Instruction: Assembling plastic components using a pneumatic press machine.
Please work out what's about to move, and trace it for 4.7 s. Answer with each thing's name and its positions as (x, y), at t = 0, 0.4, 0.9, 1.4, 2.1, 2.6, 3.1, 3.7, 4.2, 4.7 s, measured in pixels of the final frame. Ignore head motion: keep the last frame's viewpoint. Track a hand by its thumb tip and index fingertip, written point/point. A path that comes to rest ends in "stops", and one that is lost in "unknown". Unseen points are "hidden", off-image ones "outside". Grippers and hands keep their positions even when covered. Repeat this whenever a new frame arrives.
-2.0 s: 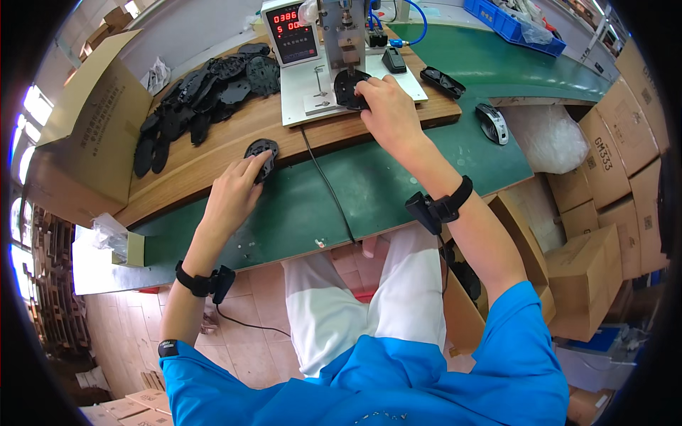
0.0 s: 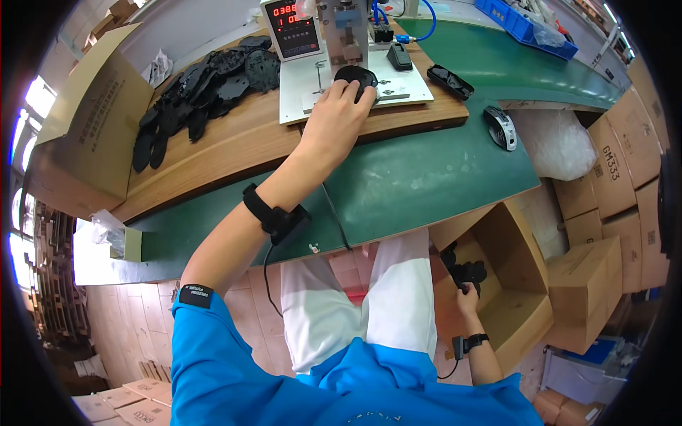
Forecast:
black oval plastic base plate: (356, 83) (356, 84) (353, 87) (358, 87) (355, 86) (356, 87) (354, 87) (473, 223) (469, 279) (463, 275)
black oval plastic base plate: hidden hidden hidden hidden hidden (192, 141) (244, 148) (352, 84) stops
left hand: (348, 110)/(364, 91) (346, 112)/(364, 91) (344, 108)/(355, 88) (366, 115)/(356, 84) (206, 140)/(189, 114) (197, 155)/(194, 139) (239, 171)/(245, 145) (345, 110)/(369, 87) (348, 111)/(368, 90) (342, 113)/(367, 91)
right hand: (460, 288)/(463, 283) (453, 279)/(456, 273) (431, 266)/(423, 254) (373, 114)/(366, 88) (375, 108)/(365, 93) (377, 107)/(367, 95) (375, 105)/(367, 91) (472, 243)/(482, 232) (474, 279)/(478, 274) (453, 274)/(456, 273)

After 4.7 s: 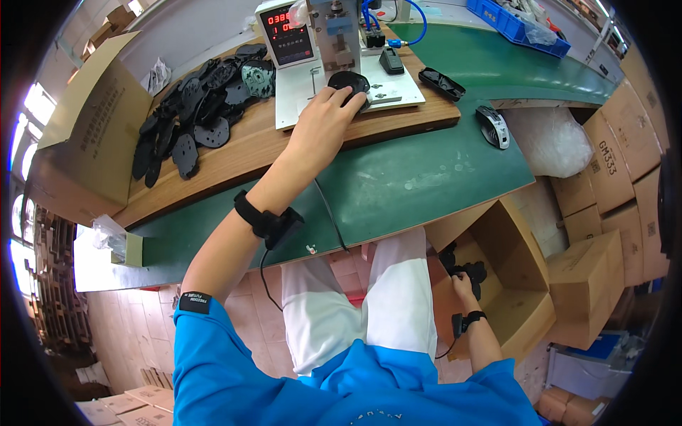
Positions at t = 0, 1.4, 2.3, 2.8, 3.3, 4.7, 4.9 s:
black oval plastic base plate: (348, 89) (349, 91) (346, 91) (371, 115) (475, 287) (467, 276) hidden
black oval plastic base plate: (185, 155) (186, 150) (230, 177) (286, 124) (348, 90) (349, 88) (345, 92)
left hand: (337, 117)/(361, 94) (203, 152)/(182, 150) (243, 195)/(242, 176) (284, 150)/(292, 128) (342, 114)/(361, 93) (343, 116)/(359, 92) (338, 118)/(351, 95)
right hand: (453, 275)/(456, 274) (369, 112)/(361, 98) (365, 112)/(356, 98) (387, 141)/(389, 123) (478, 295)/(484, 288) (460, 277)/(460, 275) (433, 269)/(430, 264)

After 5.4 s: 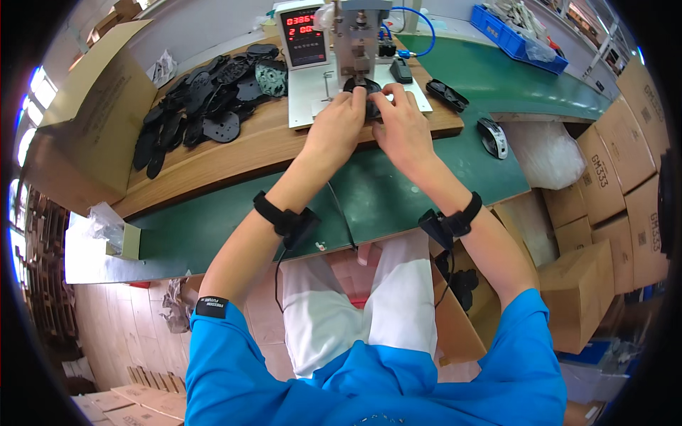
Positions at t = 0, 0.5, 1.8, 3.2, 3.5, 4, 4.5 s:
black oval plastic base plate: (362, 97) (361, 97) (367, 90) (456, 284) (459, 278) hidden hidden
black oval plastic base plate: hidden hidden (307, 110) (358, 92) (359, 96) stops
left hand: (353, 118)/(359, 100) (309, 123)/(302, 94) (303, 133)/(312, 111) (353, 117)/(366, 98) (350, 115)/(360, 98) (354, 114)/(352, 91) (327, 112)/(322, 97)
right hand: (385, 120)/(377, 101) (383, 116)/(377, 96) (389, 108)/(385, 96) (450, 284)/(452, 283) (448, 273)/(447, 269) (387, 128)/(385, 101) (375, 118)/(374, 96)

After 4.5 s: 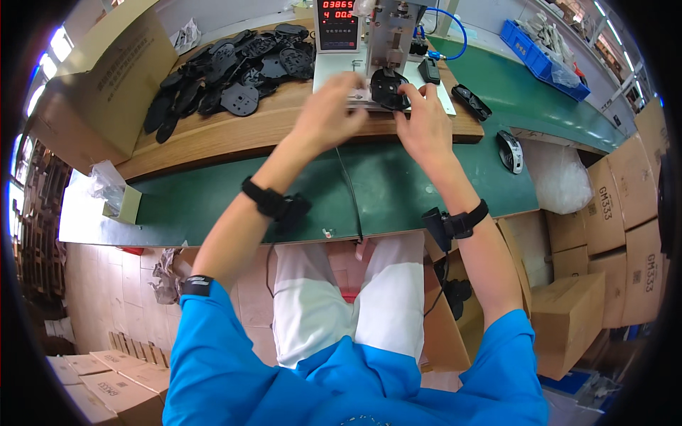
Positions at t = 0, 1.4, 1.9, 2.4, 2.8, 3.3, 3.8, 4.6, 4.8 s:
black oval plastic base plate: (390, 89) (398, 81) (480, 264) (458, 291) (452, 289) hidden hidden hidden hidden
black oval plastic base plate: (240, 99) (321, 99) (390, 87) (389, 85) (390, 86) stops
left hand: (353, 100)/(350, 84) (319, 108)/(332, 82) (373, 107)/(400, 93) (377, 107)/(395, 93) (378, 107)/(396, 93) (372, 105)/(382, 91) (375, 104)/(380, 92) (282, 116)/(272, 92) (275, 118)/(271, 95)
right hand: (399, 114)/(402, 92) (417, 100)/(417, 84) (476, 275)/(484, 270) (458, 295)/(464, 294) (440, 287)/(443, 287) (438, 266)/(436, 264) (401, 120)/(399, 93) (404, 112)/(401, 94) (405, 111)/(400, 94)

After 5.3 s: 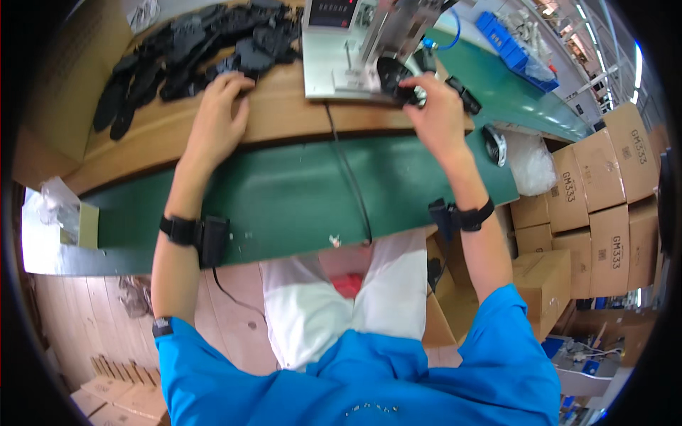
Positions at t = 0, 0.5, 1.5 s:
black oval plastic base plate: (230, 72) (238, 78) (227, 88)

